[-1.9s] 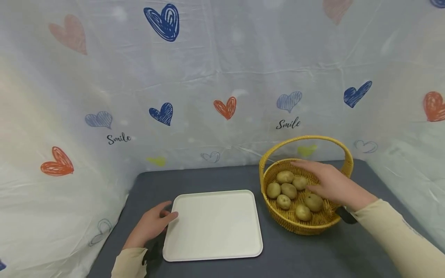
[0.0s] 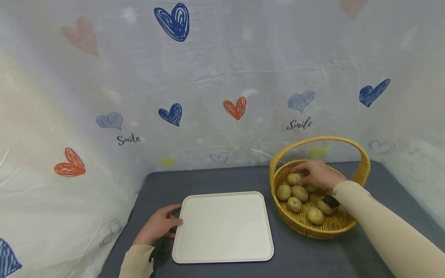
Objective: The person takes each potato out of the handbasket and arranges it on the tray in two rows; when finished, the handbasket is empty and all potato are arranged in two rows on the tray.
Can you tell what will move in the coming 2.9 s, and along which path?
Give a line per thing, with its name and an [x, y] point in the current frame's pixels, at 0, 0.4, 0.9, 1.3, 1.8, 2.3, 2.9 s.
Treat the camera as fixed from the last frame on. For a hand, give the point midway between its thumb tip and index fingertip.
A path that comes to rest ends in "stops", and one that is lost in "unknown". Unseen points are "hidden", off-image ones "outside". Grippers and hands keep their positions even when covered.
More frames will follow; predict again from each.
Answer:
oval brown potato: [295, 178] [296, 176] [284, 196] [240, 206] [201, 206] [194, 205] [194, 206]
right hand: [293, 178] [294, 176] [283, 196] [238, 205] [201, 207] [192, 205] [193, 207]

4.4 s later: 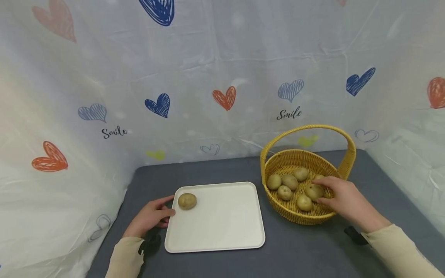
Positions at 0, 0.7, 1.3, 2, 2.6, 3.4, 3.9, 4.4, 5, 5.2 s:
yellow-brown potato: [315, 192] [315, 193] [314, 192] [288, 183] [230, 193] [210, 200] [209, 200] stops
right hand: [313, 192] [312, 193] [311, 192] [285, 183] [228, 194] [207, 201] [205, 201] stops

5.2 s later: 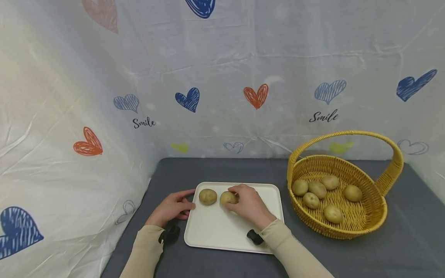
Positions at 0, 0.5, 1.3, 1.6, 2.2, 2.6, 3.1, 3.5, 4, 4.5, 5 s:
right hand: [225, 199] [225, 199] [226, 198] [225, 199] [230, 196] [276, 205] [349, 202] [335, 188] [315, 185] [314, 189] [318, 186]

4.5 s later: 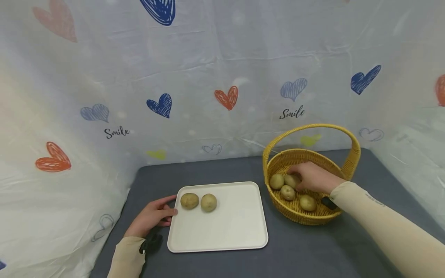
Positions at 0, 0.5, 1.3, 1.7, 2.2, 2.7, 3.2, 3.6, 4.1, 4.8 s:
round brown potato: [292, 181] [296, 179] [249, 195] [234, 197] [231, 198] [229, 200] stops
right hand: [290, 182] [292, 179] [246, 197] [232, 198] [228, 198] [227, 200] stops

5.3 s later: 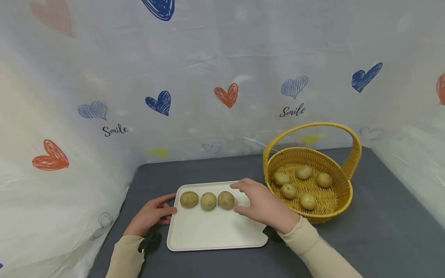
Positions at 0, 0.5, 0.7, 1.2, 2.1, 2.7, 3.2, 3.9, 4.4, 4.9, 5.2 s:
pale yellow potato: [281, 179] [281, 179] [281, 179] [280, 179] [288, 176] [255, 193] [245, 198] stops
right hand: [232, 197] [285, 177] [288, 173] [281, 176] [285, 176] [253, 192] [242, 198] stops

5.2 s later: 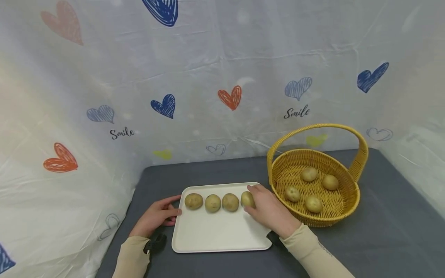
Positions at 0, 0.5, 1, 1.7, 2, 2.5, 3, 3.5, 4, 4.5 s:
round tan potato: [330, 182] [330, 182] hidden hidden hidden hidden [299, 182] [225, 210] [188, 224] [186, 226]
right hand: [245, 198] [249, 196] [309, 186] unknown

